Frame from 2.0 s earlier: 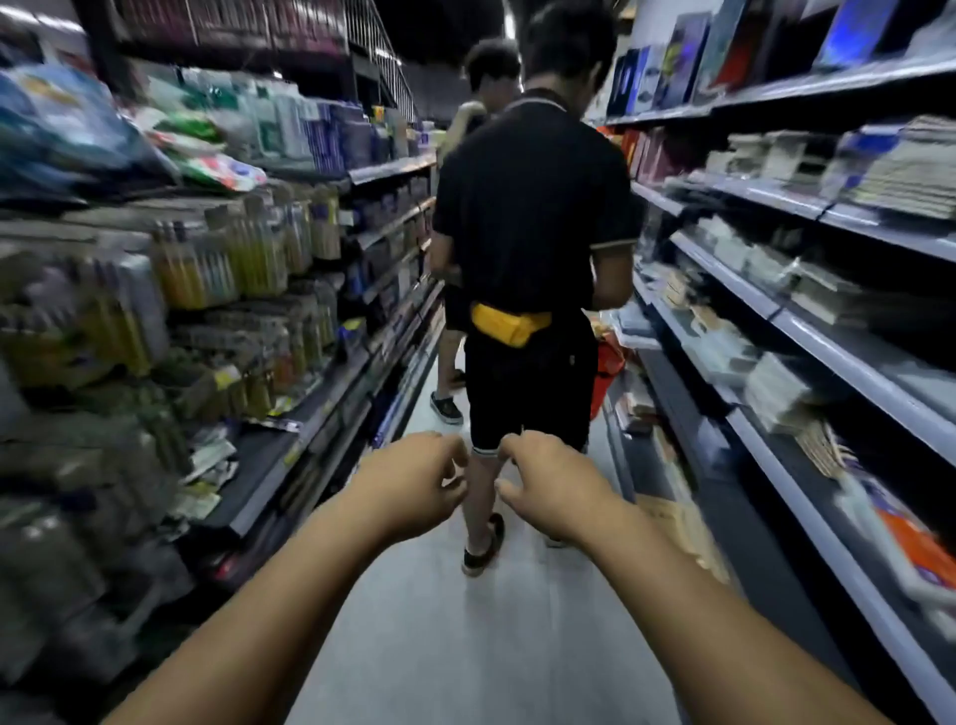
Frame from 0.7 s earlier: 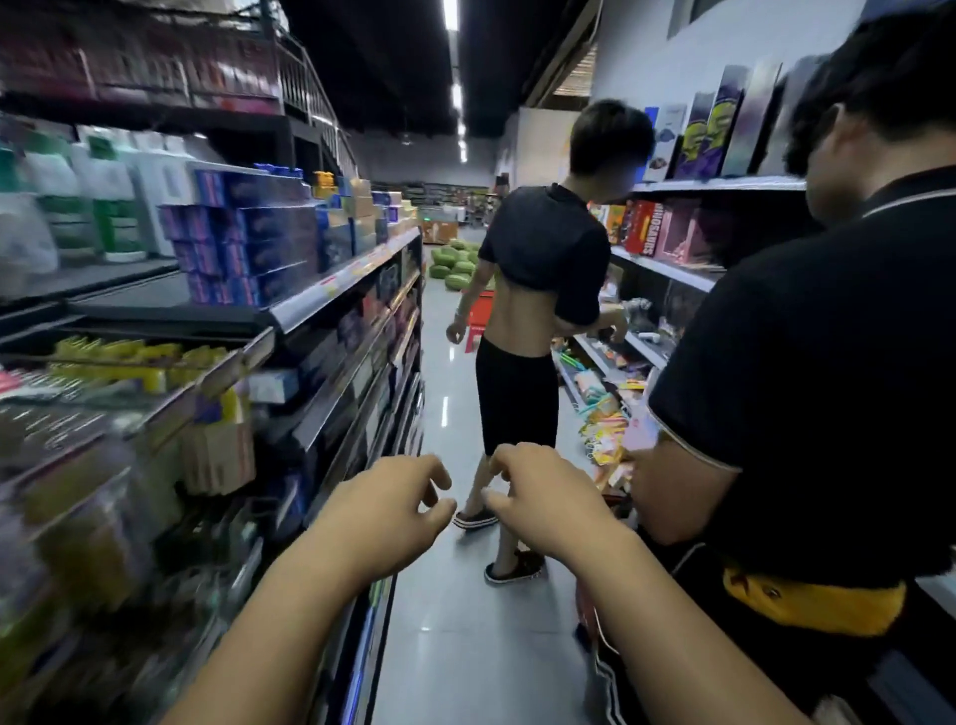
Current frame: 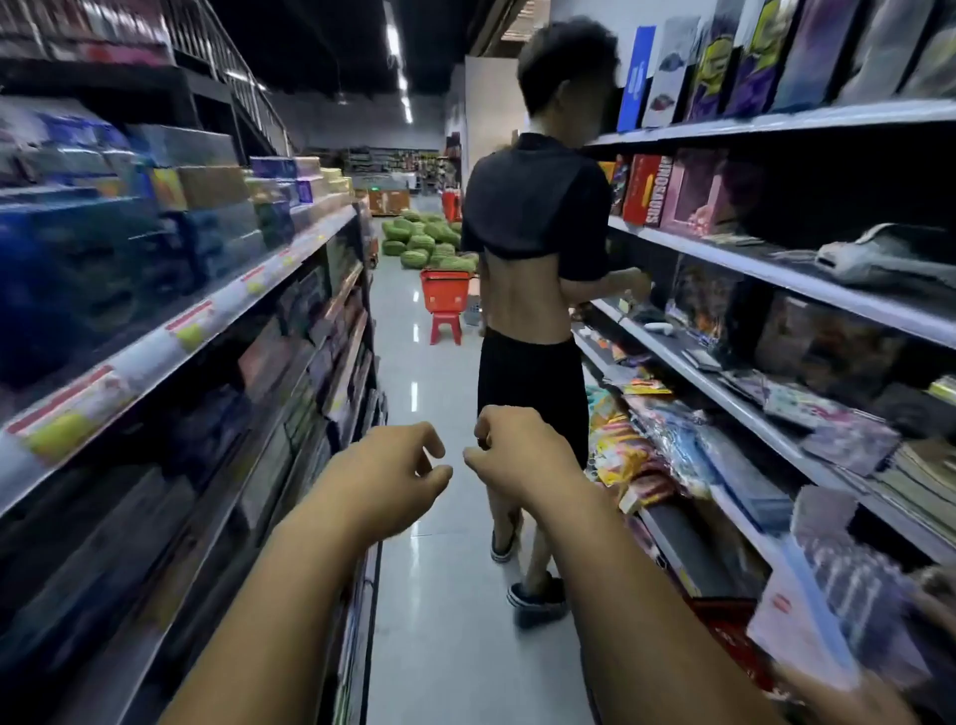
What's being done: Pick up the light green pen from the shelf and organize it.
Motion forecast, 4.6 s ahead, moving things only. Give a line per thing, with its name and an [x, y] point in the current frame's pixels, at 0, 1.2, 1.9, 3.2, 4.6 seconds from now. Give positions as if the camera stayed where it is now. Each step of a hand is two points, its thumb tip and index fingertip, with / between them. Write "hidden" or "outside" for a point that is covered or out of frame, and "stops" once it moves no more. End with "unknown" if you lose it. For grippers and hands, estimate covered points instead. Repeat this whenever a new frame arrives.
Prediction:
bunch of pastel pens: [732, 239] [732, 239] [732, 239] [774, 233] [771, 199]
left hand: [451, 462]/[444, 454] [663, 254]/[663, 254] [746, 243]/[744, 244] [796, 260]/[801, 251] [804, 237]/[812, 229]
right hand: [472, 443]/[478, 436] [678, 260]/[686, 261] [770, 246]/[774, 248] [812, 254]/[806, 257] [789, 210]/[808, 212]

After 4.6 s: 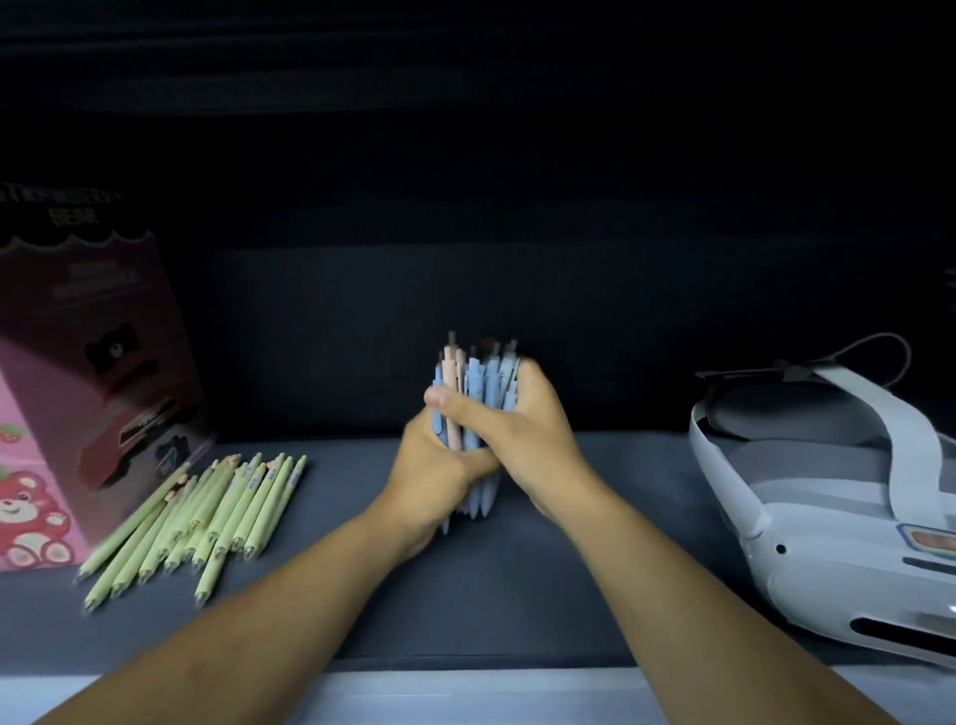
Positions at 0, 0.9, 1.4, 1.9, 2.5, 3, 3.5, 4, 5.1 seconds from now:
bunch of pastel pens: [475, 426] [474, 450] [467, 456] [492, 446] [506, 432] [449, 417] [511, 447] hidden hidden
left hand: [502, 448]/[504, 419] [519, 495]/[520, 465] [496, 494]/[517, 450] [517, 493]/[522, 433] [527, 501]/[522, 473] [472, 483]/[465, 457] [572, 549]/[536, 535] unknown
right hand: [430, 395]/[466, 377] [425, 418]/[463, 354] [418, 434]/[469, 349] [461, 400]/[507, 344] [481, 382]/[513, 351] [503, 363]/[490, 372] [640, 588]/[642, 535] unknown

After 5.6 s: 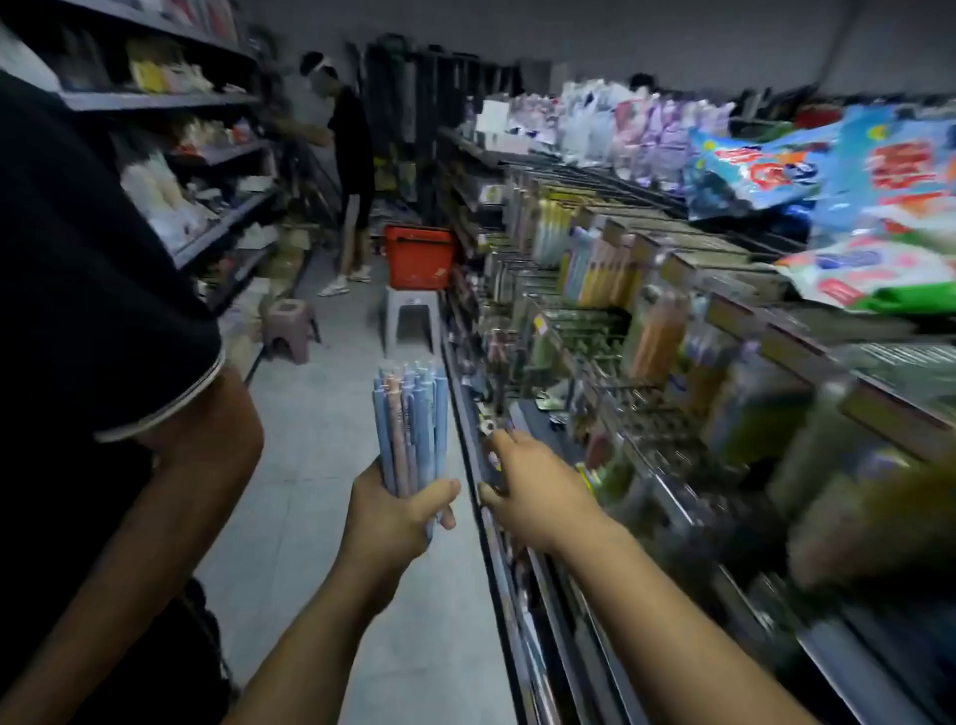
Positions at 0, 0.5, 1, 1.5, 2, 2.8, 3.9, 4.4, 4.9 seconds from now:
bunch of pastel pens: [412, 441] [338, 294] [286, 227] [266, 200] [210, 188] [173, 194] [141, 216] [134, 220] [132, 219]
light blue pen: hidden hidden hidden hidden hidden [173, 195] [147, 212] [142, 224] [140, 233]
left hand: [452, 479]/[440, 471] [369, 312]/[361, 310] [312, 240]/[306, 241] [287, 212]/[283, 210] [231, 193]/[224, 198] [191, 196]/[193, 204] [161, 219]/[163, 224] [156, 225]/[156, 225] [153, 225]/[154, 226]
right hand: [480, 478]/[488, 447] [382, 324]/[381, 310] [326, 250]/[324, 243] [296, 214]/[289, 210] [231, 196]/[225, 193] [170, 192]/[174, 197] [145, 206]/[145, 211] [139, 222]/[145, 223] [137, 232]/[146, 234]

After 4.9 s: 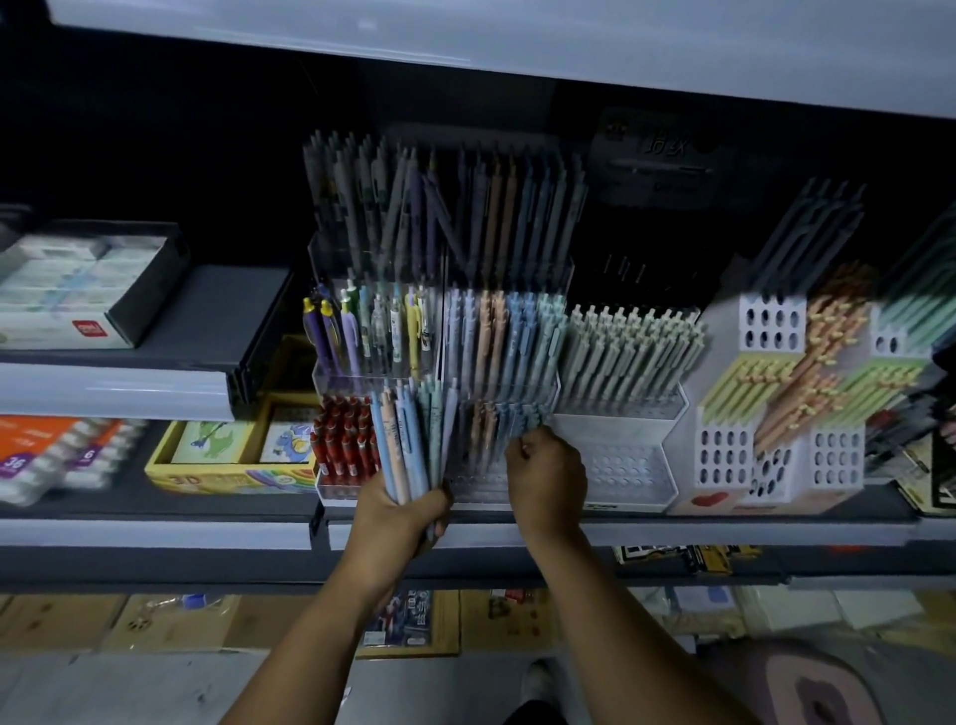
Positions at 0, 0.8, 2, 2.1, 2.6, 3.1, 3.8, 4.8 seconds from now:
bunch of pastel pens: [414, 450] [412, 463] [352, 476] [353, 475] [367, 472] [406, 467] [431, 476] [414, 485]
lavender pen: [448, 431] [458, 444] [469, 436] [466, 436] [459, 451] hidden hidden hidden
light green pen: hidden hidden hidden hidden hidden [435, 453] [487, 464] [552, 449]
left hand: [447, 501]/[434, 509] [452, 504]/[444, 505] [399, 520]/[391, 520] [400, 522]/[392, 520] [410, 517]/[403, 515] [444, 512]/[432, 514] [475, 514]/[462, 519] [455, 520]/[458, 534]
right hand: [516, 439]/[520, 460] [461, 421]/[458, 426] [478, 424]/[484, 443] [476, 420]/[481, 442] [461, 432]/[468, 450] [448, 432]/[443, 436] [498, 443]/[495, 449] [564, 434]/[572, 459]

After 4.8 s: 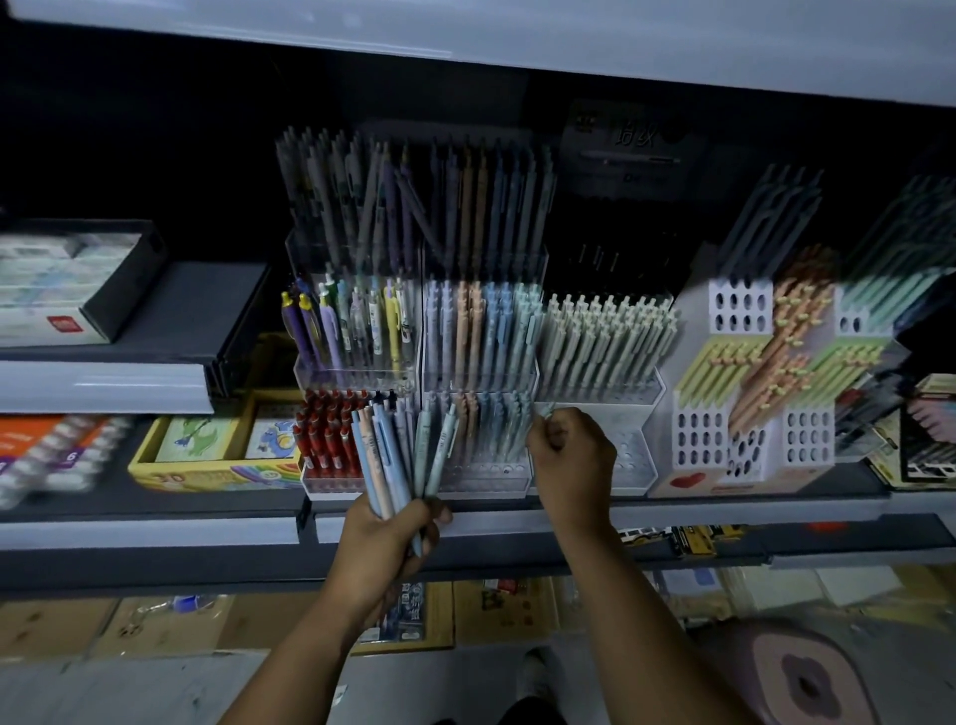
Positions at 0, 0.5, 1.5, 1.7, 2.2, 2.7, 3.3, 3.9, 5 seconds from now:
bunch of pastel pens: [396, 472] [394, 468] [397, 470] [397, 472] [405, 467] [377, 465] [382, 461] [387, 460] [409, 459]
light green pen: [442, 451] [444, 450] [453, 454] [454, 455] [465, 457] [500, 433] [517, 430] [510, 440] hidden
light green pen: [423, 451] [421, 449] [427, 453] [427, 454] [442, 450] [409, 443] [418, 444] [426, 443] [475, 449]
left hand: [436, 505]/[440, 519] [431, 498]/[442, 511] [434, 507]/[442, 519] [439, 508]/[445, 516] [456, 503]/[447, 505] [424, 492]/[422, 503] [429, 491]/[421, 506] [426, 494]/[424, 507] [458, 488]/[449, 497]
right hand: [544, 420]/[551, 443] [532, 432]/[539, 449] [526, 436]/[538, 457] [518, 462]/[532, 473] [475, 430]/[476, 444] [539, 412]/[531, 418] [527, 424]/[533, 444] [512, 434]/[519, 454] [484, 432]/[481, 450]

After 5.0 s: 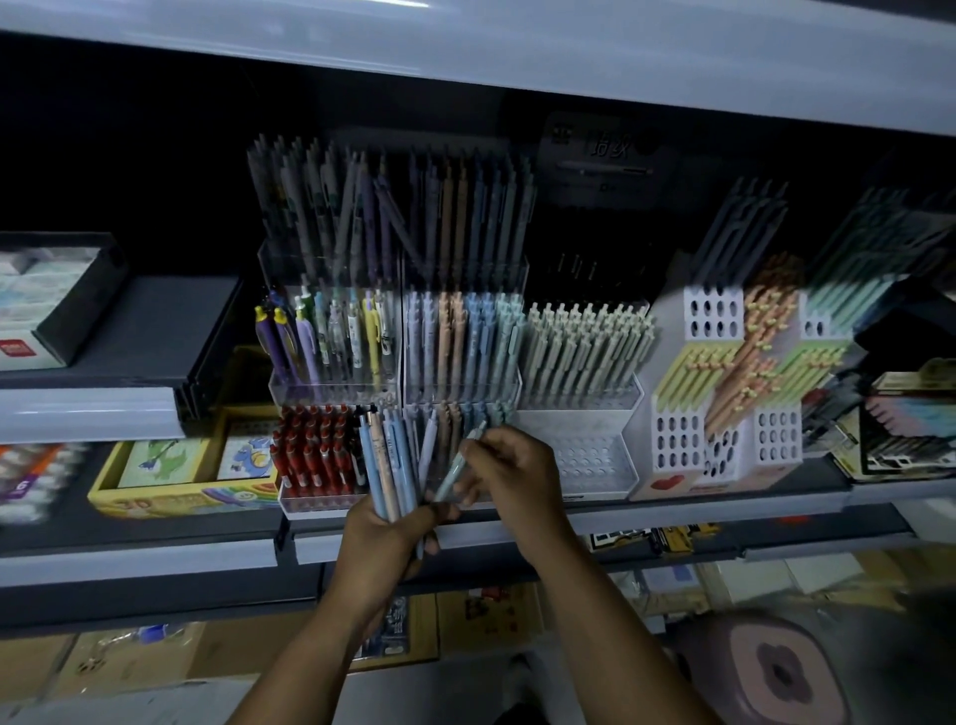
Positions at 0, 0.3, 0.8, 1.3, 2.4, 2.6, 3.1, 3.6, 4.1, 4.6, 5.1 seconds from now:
bunch of pastel pens: [393, 475] [389, 477] [385, 478] [381, 480] [369, 486] [356, 485] [320, 485] [315, 493] [320, 495] [342, 493] [366, 491]
light green pen: [460, 462] [497, 454] [528, 450] [513, 466] hidden hidden hidden hidden hidden hidden hidden
lavender pen: hidden hidden hidden hidden [410, 459] [417, 465] [439, 429] [420, 440] [414, 458] hidden hidden
left hand: [444, 503]/[435, 512] [437, 502]/[437, 508] [432, 503]/[427, 507] [428, 506]/[427, 512] [415, 513]/[414, 527] [403, 513]/[403, 524] [374, 511]/[379, 524] [367, 524]/[362, 515] [366, 527]/[365, 518] [384, 526]/[384, 515] [402, 528]/[404, 524]
right hand: [469, 445]/[466, 464] [537, 428]/[526, 435] [539, 437]/[536, 445] [517, 466]/[519, 470] [409, 456]/[415, 461] [433, 446]/[429, 462] [450, 419]/[450, 431] [423, 427]/[432, 444] [421, 438]/[424, 456] [400, 435]/[407, 462] [417, 435]/[410, 438]

